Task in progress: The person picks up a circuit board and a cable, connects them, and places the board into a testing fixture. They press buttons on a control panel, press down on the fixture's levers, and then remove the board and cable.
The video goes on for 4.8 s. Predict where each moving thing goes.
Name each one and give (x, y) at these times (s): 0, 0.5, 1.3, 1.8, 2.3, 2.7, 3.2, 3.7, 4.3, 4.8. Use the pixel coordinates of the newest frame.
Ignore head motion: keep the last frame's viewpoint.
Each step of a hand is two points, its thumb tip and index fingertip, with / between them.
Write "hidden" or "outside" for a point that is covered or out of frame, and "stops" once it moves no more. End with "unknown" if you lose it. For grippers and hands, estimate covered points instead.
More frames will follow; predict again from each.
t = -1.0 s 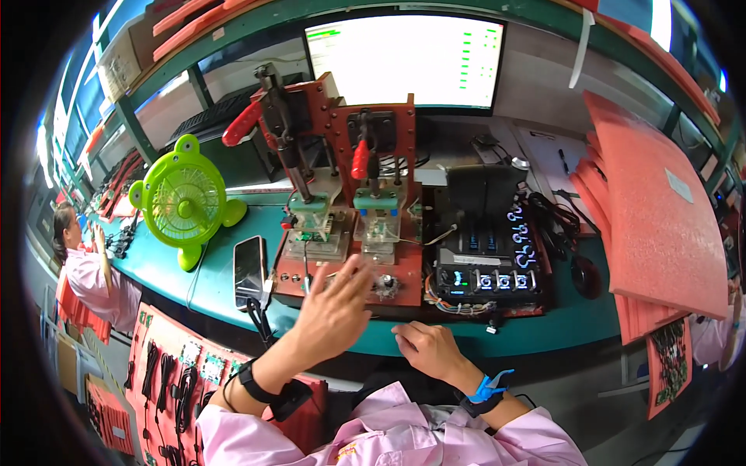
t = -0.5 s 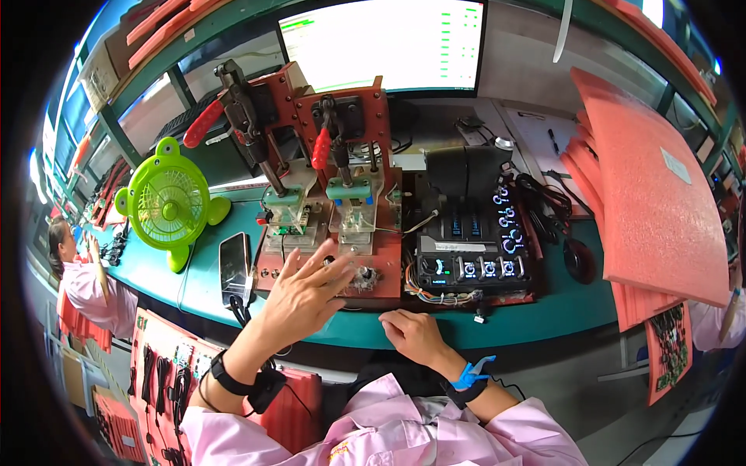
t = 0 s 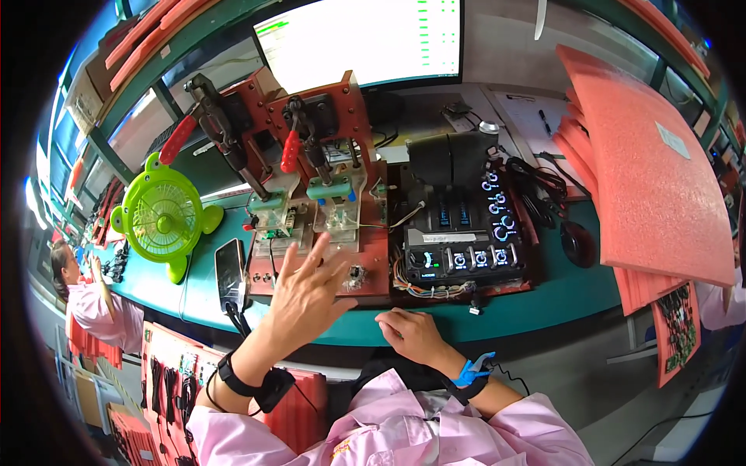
left hand: (355, 299)/(354, 256) (365, 307)/(354, 271) (352, 269)/(343, 266) (346, 269)/(340, 265) (356, 290)/(351, 287) (446, 338)/(435, 335) (450, 342)/(440, 339) (451, 341)/(438, 339) (448, 341)/(437, 339) (446, 340)/(430, 340)
right hand: (384, 324)/(383, 320) (379, 327)/(378, 323) (381, 333)/(381, 328) (376, 333)/(376, 329) (395, 335)/(395, 330) (428, 256)/(432, 249) (440, 260)/(442, 260) (454, 258)/(463, 251) (491, 270)/(501, 265) (507, 278)/(513, 277)

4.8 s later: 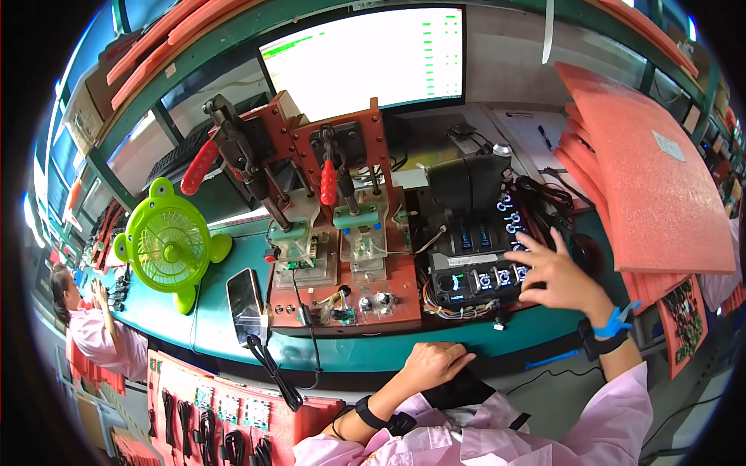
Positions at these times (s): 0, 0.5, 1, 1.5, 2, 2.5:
right hand: (529, 293)/(534, 291) (531, 263)/(526, 255) (517, 248)/(529, 247) (522, 248)/(528, 250) (523, 229)/(535, 233) (527, 239)/(522, 225)

